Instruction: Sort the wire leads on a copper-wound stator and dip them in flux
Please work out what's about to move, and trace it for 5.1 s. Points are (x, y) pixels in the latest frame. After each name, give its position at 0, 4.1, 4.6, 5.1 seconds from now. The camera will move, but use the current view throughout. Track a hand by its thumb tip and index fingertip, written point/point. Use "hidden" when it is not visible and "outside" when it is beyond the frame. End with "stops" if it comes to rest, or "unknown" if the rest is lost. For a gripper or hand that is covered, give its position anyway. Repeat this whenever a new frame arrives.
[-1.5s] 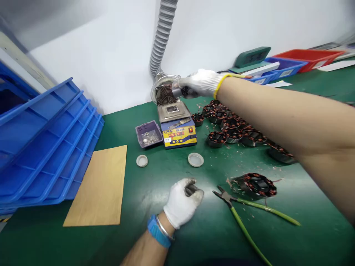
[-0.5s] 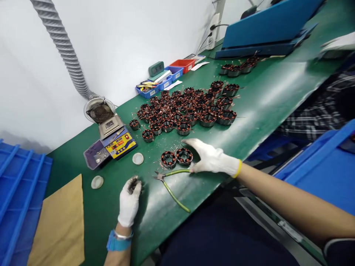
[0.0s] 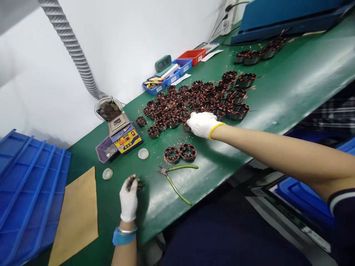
copper-wound stator: (188, 126) (154, 203) (154, 211) (151, 208)
left hand: (138, 177)/(134, 176) (149, 226)/(157, 192) (143, 195)/(157, 194) (135, 191)/(153, 187)
right hand: (190, 129)/(191, 126) (169, 211)/(178, 216) (187, 178)/(192, 184) (164, 210)/(156, 193)

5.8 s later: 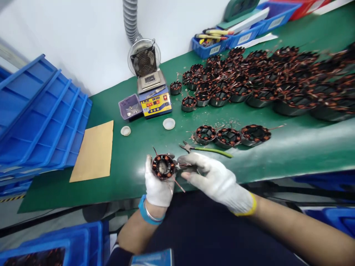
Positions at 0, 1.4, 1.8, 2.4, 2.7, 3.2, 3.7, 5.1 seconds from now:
copper-wound stator: (164, 167) (168, 172) (177, 169) (182, 173) (176, 165) (168, 159) (162, 157) hidden
right hand: (182, 173)/(178, 163) (173, 176)/(175, 173) (179, 168)/(180, 168) unknown

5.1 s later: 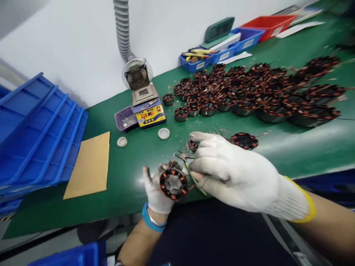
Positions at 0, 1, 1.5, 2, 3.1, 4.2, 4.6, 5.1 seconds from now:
copper-wound stator: hidden (173, 185) (177, 191) (181, 179) (172, 181) (186, 181) (194, 186) (195, 188)
right hand: (191, 170)/(190, 177) (197, 154)/(200, 162) (182, 169)/(187, 178) (181, 168)/(182, 175) (187, 150)/(198, 154) (186, 194)/(177, 165) (200, 197)/(182, 172) (204, 196)/(184, 175)

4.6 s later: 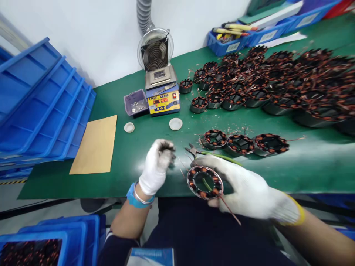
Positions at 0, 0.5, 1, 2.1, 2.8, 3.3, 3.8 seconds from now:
copper-wound stator: (205, 183) (205, 184) (213, 159) (187, 118) (185, 110) (185, 107) (162, 48)
left hand: (174, 147)/(174, 152) (191, 160)/(177, 168) (169, 141)/(165, 147) (165, 138)/(165, 138) stops
right hand: (209, 194)/(193, 166) (214, 193)/(195, 170) (216, 167)/(198, 142) (180, 122)/(186, 122) (185, 117)/(184, 103) (186, 113)/(183, 100) (155, 50)/(160, 49)

